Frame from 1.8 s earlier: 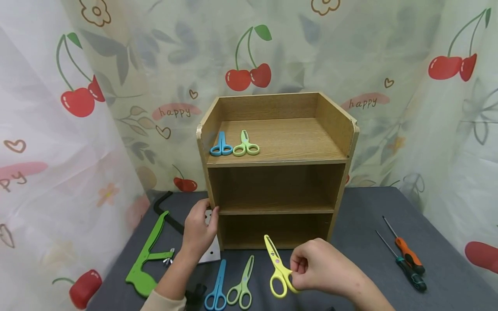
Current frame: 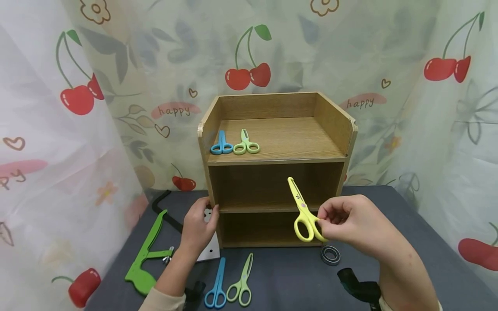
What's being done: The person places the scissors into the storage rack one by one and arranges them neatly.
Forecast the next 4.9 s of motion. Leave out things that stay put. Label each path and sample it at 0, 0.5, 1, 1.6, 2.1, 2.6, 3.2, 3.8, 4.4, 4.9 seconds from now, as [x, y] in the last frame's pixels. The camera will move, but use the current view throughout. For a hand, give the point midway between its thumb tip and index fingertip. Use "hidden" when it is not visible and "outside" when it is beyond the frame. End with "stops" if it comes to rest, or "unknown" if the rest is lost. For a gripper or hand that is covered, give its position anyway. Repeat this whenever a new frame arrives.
yellow scissors: [303, 211] [311, 188] [311, 157] [299, 130] [283, 121] [273, 130] [272, 141] stops
right hand: [319, 225] [325, 202] [325, 173] [314, 142] [296, 132] [286, 138] [287, 146] [284, 144] [289, 148] [296, 167]

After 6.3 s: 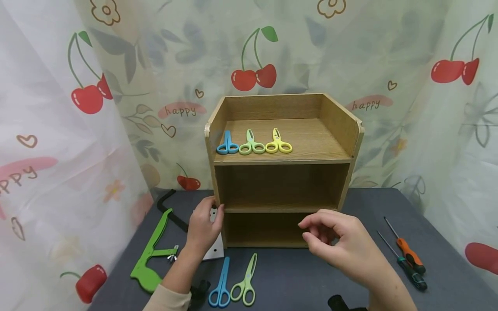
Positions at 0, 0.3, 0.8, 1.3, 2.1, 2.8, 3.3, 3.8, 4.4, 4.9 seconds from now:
right hand: [301, 231] [289, 238] [270, 247] [259, 258] [251, 276] [253, 286] [254, 287] [258, 289] [258, 291] [256, 293]

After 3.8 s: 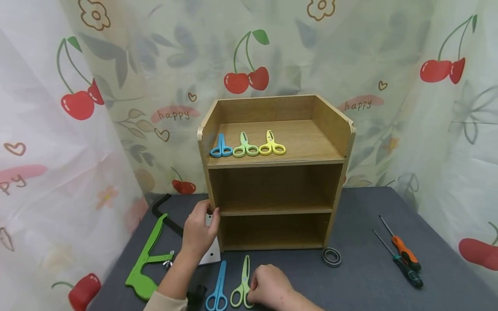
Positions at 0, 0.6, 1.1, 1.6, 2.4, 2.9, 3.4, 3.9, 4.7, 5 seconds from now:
light green scissors: [244, 284] [243, 288] [239, 291] [245, 287] [260, 279] [275, 267] [291, 243] [301, 215] [312, 167] [311, 151]
right hand: [255, 292] [255, 294] [253, 296] [260, 293] [276, 284] [293, 274] [307, 254] [317, 227] [326, 178] [324, 163]

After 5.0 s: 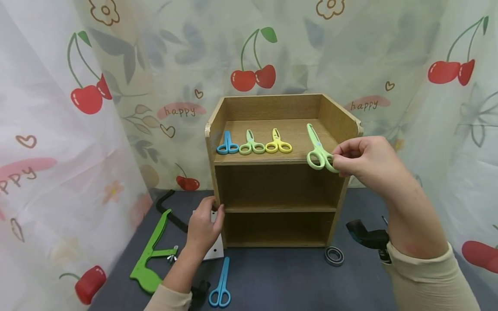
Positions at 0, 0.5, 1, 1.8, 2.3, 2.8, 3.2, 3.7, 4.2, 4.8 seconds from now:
light green scissors: [319, 149] [306, 134] [299, 137] stops
right hand: [330, 162] [316, 145] [308, 144] [310, 143] [306, 138] [301, 148] [296, 164] [292, 188] [285, 217] [264, 237]

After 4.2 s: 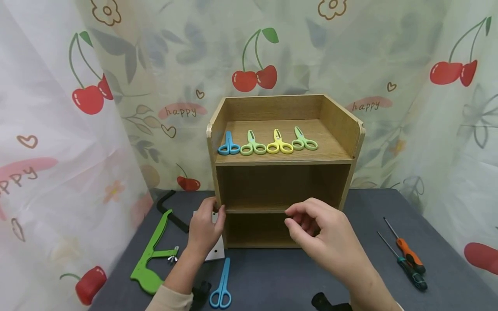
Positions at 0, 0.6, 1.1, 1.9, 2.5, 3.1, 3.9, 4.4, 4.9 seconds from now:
blue scissors: [223, 285] [223, 285] [223, 285] [223, 285] [223, 286] [224, 285] [232, 279] [239, 271] [255, 257]
right hand: [286, 219] [265, 238] [241, 258] [229, 285] [230, 290] [234, 292] [243, 286] [251, 279] [267, 266]

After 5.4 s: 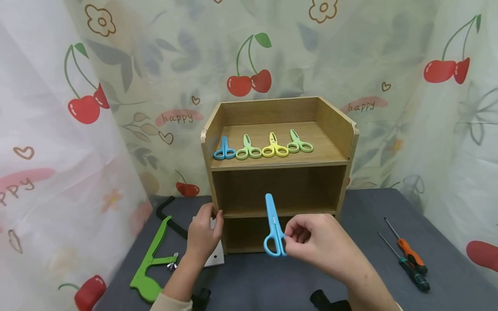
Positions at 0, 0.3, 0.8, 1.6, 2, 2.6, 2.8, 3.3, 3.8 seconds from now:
blue scissors: [275, 227] [289, 207] [316, 168] [326, 157] [325, 158] [322, 153] [320, 149] stops
right hand: [288, 238] [300, 218] [325, 179] [331, 163] [331, 161] [328, 159] [329, 157] [326, 153] [333, 162]

